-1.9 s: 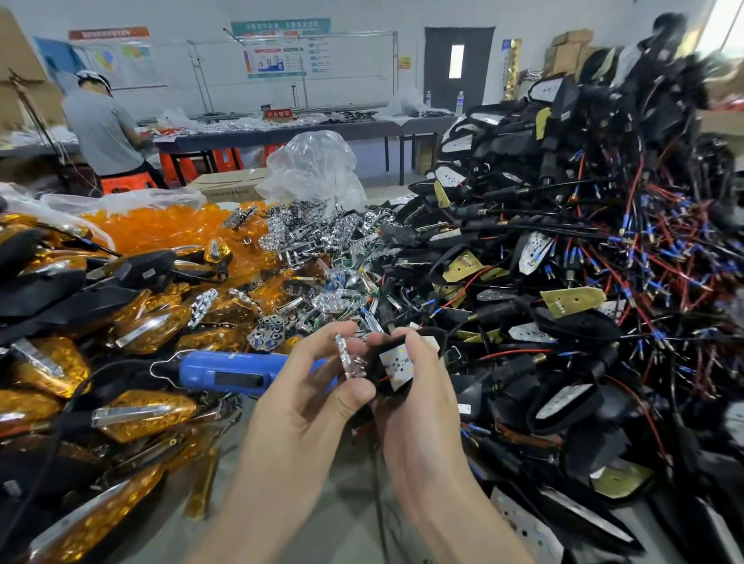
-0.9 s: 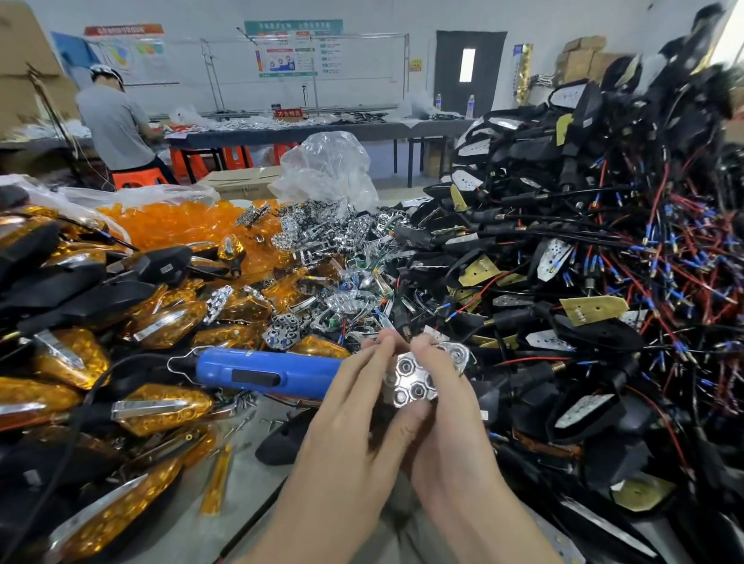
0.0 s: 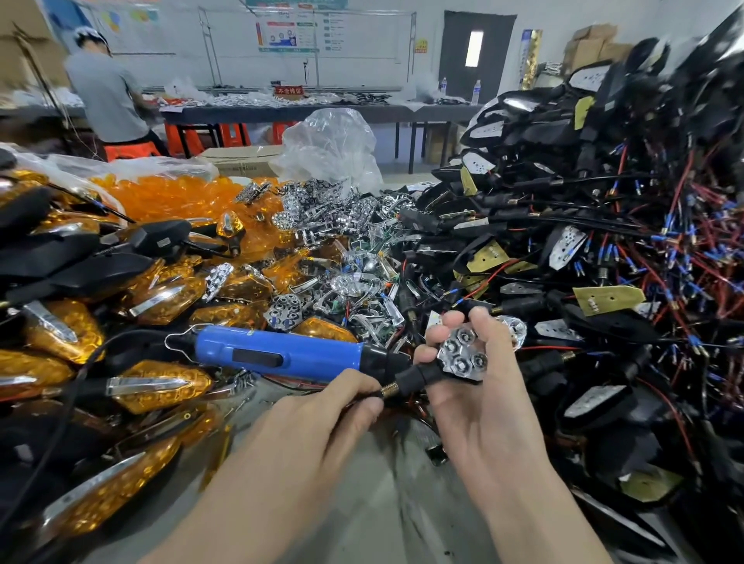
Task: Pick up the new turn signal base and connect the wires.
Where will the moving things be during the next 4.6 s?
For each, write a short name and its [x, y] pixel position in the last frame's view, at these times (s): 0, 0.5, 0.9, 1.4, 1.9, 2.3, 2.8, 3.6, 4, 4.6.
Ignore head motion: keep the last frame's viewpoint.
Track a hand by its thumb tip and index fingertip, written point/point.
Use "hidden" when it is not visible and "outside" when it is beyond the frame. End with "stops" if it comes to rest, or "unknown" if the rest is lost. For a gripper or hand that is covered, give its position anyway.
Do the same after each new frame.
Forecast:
black turn signal base with wire: [444, 364] [468, 356] [446, 361] [439, 365] [422, 380] [398, 392] [413, 384] [425, 381] [427, 381] [406, 391]
chrome LED reflector board: [467, 352] [488, 345] [469, 351] [462, 352] [428, 366] [401, 380] [424, 372] [446, 363] [448, 363] [403, 376]
left hand: [384, 414]/[389, 392] [358, 408]/[360, 377] [371, 410]/[389, 398] [373, 406]/[389, 407] [389, 404]/[400, 383] [384, 385]/[396, 379] [393, 409]/[398, 399] [368, 427]/[393, 437] [363, 429]/[390, 429] [394, 383]/[408, 355]
right hand: [465, 307]/[461, 312] [483, 302]/[478, 310] [468, 306]/[462, 306] [462, 308]/[456, 308] [436, 318]/[417, 343] [404, 332]/[383, 363] [426, 312]/[415, 354] [446, 311]/[436, 320] [447, 311]/[435, 321] [378, 331]/[348, 349]

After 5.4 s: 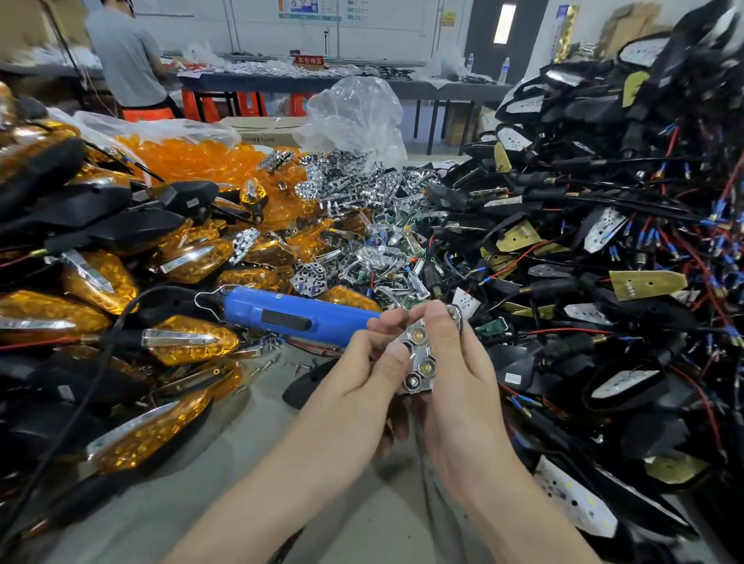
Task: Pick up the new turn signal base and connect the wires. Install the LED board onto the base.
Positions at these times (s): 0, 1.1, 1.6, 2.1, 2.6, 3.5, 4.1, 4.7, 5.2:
black turn signal base with wire: [418, 363] [416, 350] [468, 353] [457, 356] [453, 347] [459, 362] [423, 295] [417, 316] [415, 334]
chrome LED reflector board: [421, 349] [413, 336] [482, 332] [467, 332] [464, 327] [467, 335] [428, 271] [418, 285] [415, 308]
orange lens: hidden hidden hidden hidden hidden hidden hidden [392, 283] [377, 298]
left hand: [403, 340]/[422, 348] [389, 340]/[424, 329] [286, 351]/[305, 347] [292, 258]/[311, 255] [314, 272]/[298, 265] [326, 276]/[337, 269] [312, 233]/[304, 224] [387, 259]/[413, 249] [400, 329]/[393, 260]
right hand: [430, 304]/[396, 322] [386, 319]/[374, 322] [470, 300]/[473, 299] [465, 289]/[450, 294] [487, 288]/[448, 289] [485, 287]/[446, 296] [441, 231]/[412, 241] [410, 247]/[391, 251] [414, 260]/[392, 268]

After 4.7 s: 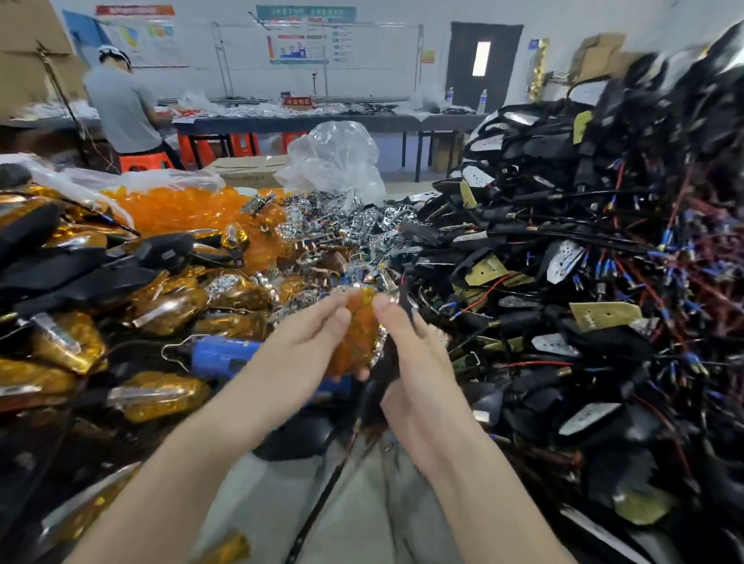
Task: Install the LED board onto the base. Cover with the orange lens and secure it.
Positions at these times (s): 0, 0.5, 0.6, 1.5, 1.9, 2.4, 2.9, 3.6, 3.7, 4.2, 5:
black turn signal base with wire: [381, 363] [373, 385] [384, 380] [376, 396] [369, 404] [354, 407] [339, 405] [408, 432] [413, 437] [413, 438] [366, 461]
chrome LED reflector board: [381, 331] [372, 359] [387, 353] [376, 367] hidden hidden hidden hidden hidden hidden hidden
orange lens: [355, 331] [332, 353] [306, 350] [340, 361] [362, 361] [358, 382] [339, 393] [417, 407] [419, 414] [418, 408] [364, 435]
chrome and amber trim strip: [226, 549] [226, 549] [226, 549] [226, 549] [226, 549] [226, 549] [226, 549] [226, 549] [226, 549] [226, 549] [318, 355]
left hand: [349, 308]/[374, 296] [357, 382]/[346, 315] [336, 360]/[329, 313] [360, 393]/[348, 340] [373, 399]/[373, 355] [346, 394]/[375, 374] [337, 386]/[355, 356] [228, 416]/[232, 424] [229, 416]/[242, 399] [234, 504]/[258, 468] [295, 358]/[291, 342]
right hand: [369, 296]/[356, 298] [367, 313]/[349, 320] [392, 294]/[362, 309] [379, 310]/[348, 313] [365, 307]/[335, 328] [353, 349]/[320, 349] [324, 345]/[312, 368] [413, 336]/[414, 367] [409, 342]/[410, 373] [411, 339]/[407, 367] [340, 363]/[323, 385]

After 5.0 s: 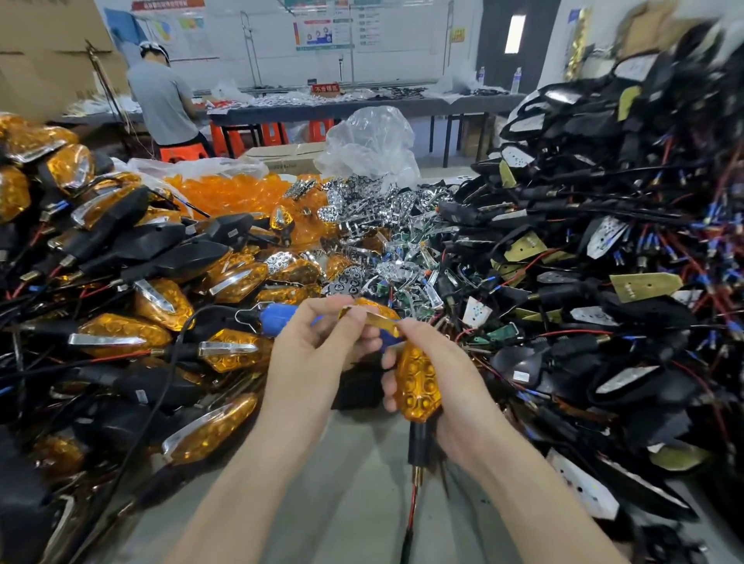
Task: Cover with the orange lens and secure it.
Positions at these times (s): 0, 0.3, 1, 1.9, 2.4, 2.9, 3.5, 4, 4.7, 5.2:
black turn signal base with wire: [420, 401] [418, 389] [422, 383] [431, 369] [430, 375] [448, 388] [439, 368] [446, 358] [450, 342] [417, 353]
orange lens: [417, 380] [418, 369] [426, 361] [427, 349] [432, 354] [448, 361] [432, 348] [425, 348] hidden hidden
chrome and amber trim strip: [372, 317] [371, 322] [384, 326] [403, 337] [417, 343] [434, 358] [425, 339] hidden hidden hidden
left hand: [359, 313]/[354, 302] [364, 319]/[369, 313] [366, 331]/[385, 322] [406, 353]/[409, 340] [416, 361]/[418, 345] [431, 373]/[438, 348] [434, 395]/[412, 343] [417, 363]/[425, 347] [343, 366]/[351, 355] [365, 329]/[376, 334]
right hand: [395, 320]/[382, 338] [399, 323]/[387, 327] [409, 320]/[401, 315] [441, 299]/[417, 321] [436, 291]/[417, 316] [450, 298]/[443, 321] [461, 296]/[437, 319] [443, 291]/[441, 316] [457, 297]/[422, 305] [418, 303]/[394, 318]

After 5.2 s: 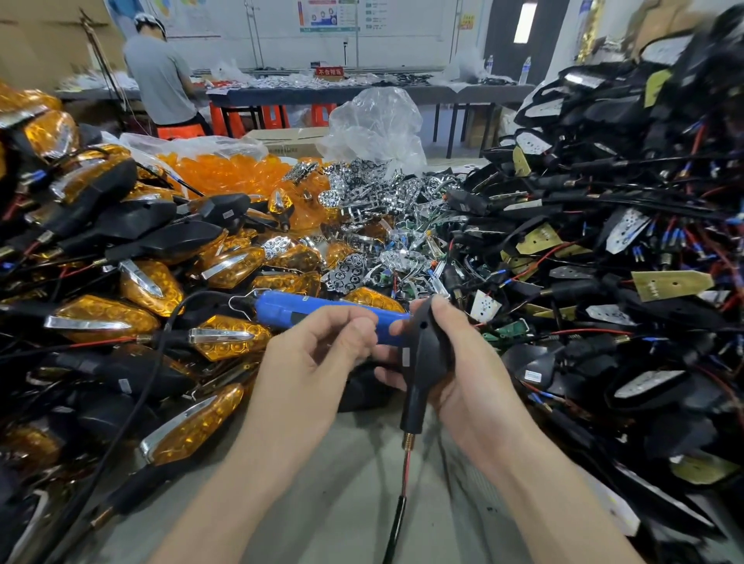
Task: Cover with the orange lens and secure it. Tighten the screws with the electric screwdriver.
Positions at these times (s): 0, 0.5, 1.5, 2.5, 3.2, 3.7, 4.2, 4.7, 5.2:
black turn signal base with wire: [424, 349] [403, 355] [425, 365] [434, 351] [420, 361] [425, 358] [415, 363] stops
blue electric screwdriver: [331, 314] [331, 314] [351, 313] [227, 277] [234, 271] [240, 265] [250, 281] stops
left hand: [369, 321]/[381, 327] [387, 328]/[403, 326] [355, 294]/[349, 308] [194, 233]/[203, 249] unknown
right hand: [427, 295]/[399, 310] [411, 309]/[375, 320] [432, 303]/[415, 317] [436, 293]/[418, 310] [421, 305]/[405, 324] [432, 311]/[416, 331] [430, 314]/[413, 333] [438, 310]/[409, 326] [441, 309]/[407, 326]

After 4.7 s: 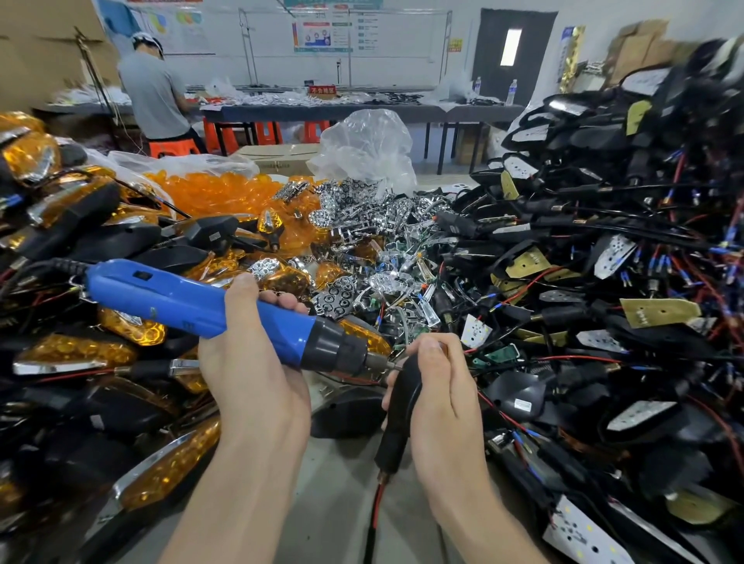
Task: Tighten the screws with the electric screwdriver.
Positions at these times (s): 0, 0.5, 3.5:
black turn signal base with wire: [403, 395] [403, 395] [90, 37]
blue electric screwdriver: [227, 316] [227, 315] [258, 368]
left hand: [254, 274]/[254, 291] [256, 276]/[251, 293] [43, 61]/[35, 66]
right hand: [427, 343]/[398, 358] [430, 342]/[396, 358] [267, 92]/[254, 86]

